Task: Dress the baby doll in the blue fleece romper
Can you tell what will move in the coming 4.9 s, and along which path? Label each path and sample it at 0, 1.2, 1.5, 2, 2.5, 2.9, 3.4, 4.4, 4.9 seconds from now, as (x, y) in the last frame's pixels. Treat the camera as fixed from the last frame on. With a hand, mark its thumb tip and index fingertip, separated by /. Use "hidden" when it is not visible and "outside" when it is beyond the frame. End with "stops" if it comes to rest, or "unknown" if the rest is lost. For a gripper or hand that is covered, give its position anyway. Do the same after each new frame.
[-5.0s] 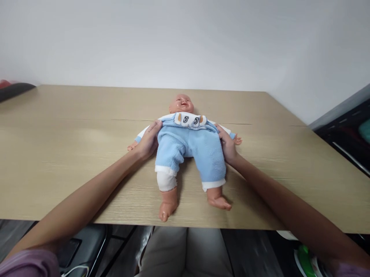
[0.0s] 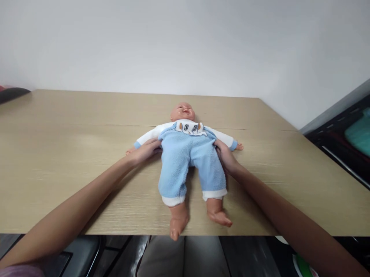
baby doll: (187, 145) (190, 144) (186, 142) (181, 142) (183, 144) (182, 144) (183, 143) (179, 144) (181, 146)
blue fleece romper: (190, 155) (192, 154) (188, 153) (182, 155) (184, 156) (184, 157) (185, 156) (179, 158) (180, 159)
left hand: (167, 142)/(169, 143) (158, 132)/(160, 134) (155, 129)/(158, 132) (148, 123)/(150, 126) (158, 128)/(148, 135) (161, 139)/(151, 133) (144, 134)/(138, 126) (141, 135)/(138, 132) (202, 135)/(202, 128)
right hand: (212, 140)/(210, 144) (160, 136)/(152, 134) (163, 120)/(157, 114) (164, 127)/(158, 125) (157, 123)/(162, 123) (155, 124)/(156, 123) (175, 116)/(176, 115) (217, 144)/(213, 138) (224, 148)/(227, 136)

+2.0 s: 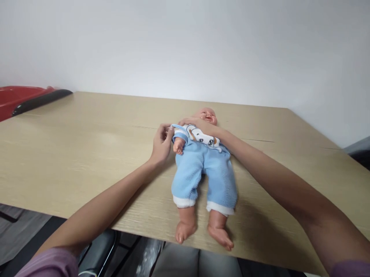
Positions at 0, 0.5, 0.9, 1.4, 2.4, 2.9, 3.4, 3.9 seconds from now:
left hand: (174, 128)/(175, 131) (181, 133)/(171, 139) (185, 145)/(175, 138) (167, 138)/(163, 130) (162, 139)/(160, 135) (227, 145)/(228, 137) (234, 146)/(231, 150) (231, 140)/(226, 141)
right hand: (187, 133)/(182, 131) (180, 128)/(185, 128) (178, 129)/(178, 128) (198, 123)/(198, 121) (242, 156)/(238, 149) (249, 161)/(253, 148) (231, 146)/(236, 141) (232, 145)/(232, 146)

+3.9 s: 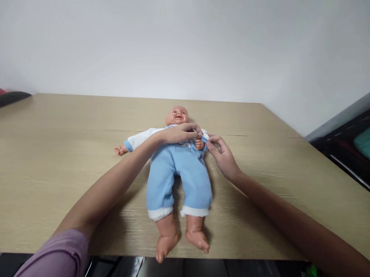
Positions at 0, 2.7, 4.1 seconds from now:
left hand: (204, 138)/(201, 139) (184, 126)/(187, 125) (162, 148)/(159, 148)
right hand: (207, 143)/(208, 144) (207, 151)/(203, 135) (199, 145)/(202, 147)

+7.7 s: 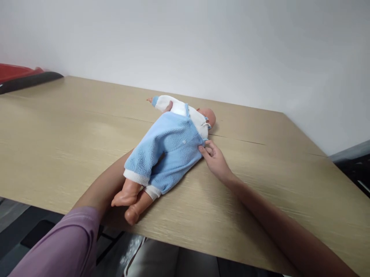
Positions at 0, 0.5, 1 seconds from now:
right hand: (199, 146)/(202, 150) (200, 147)/(206, 152) (210, 148)/(217, 158)

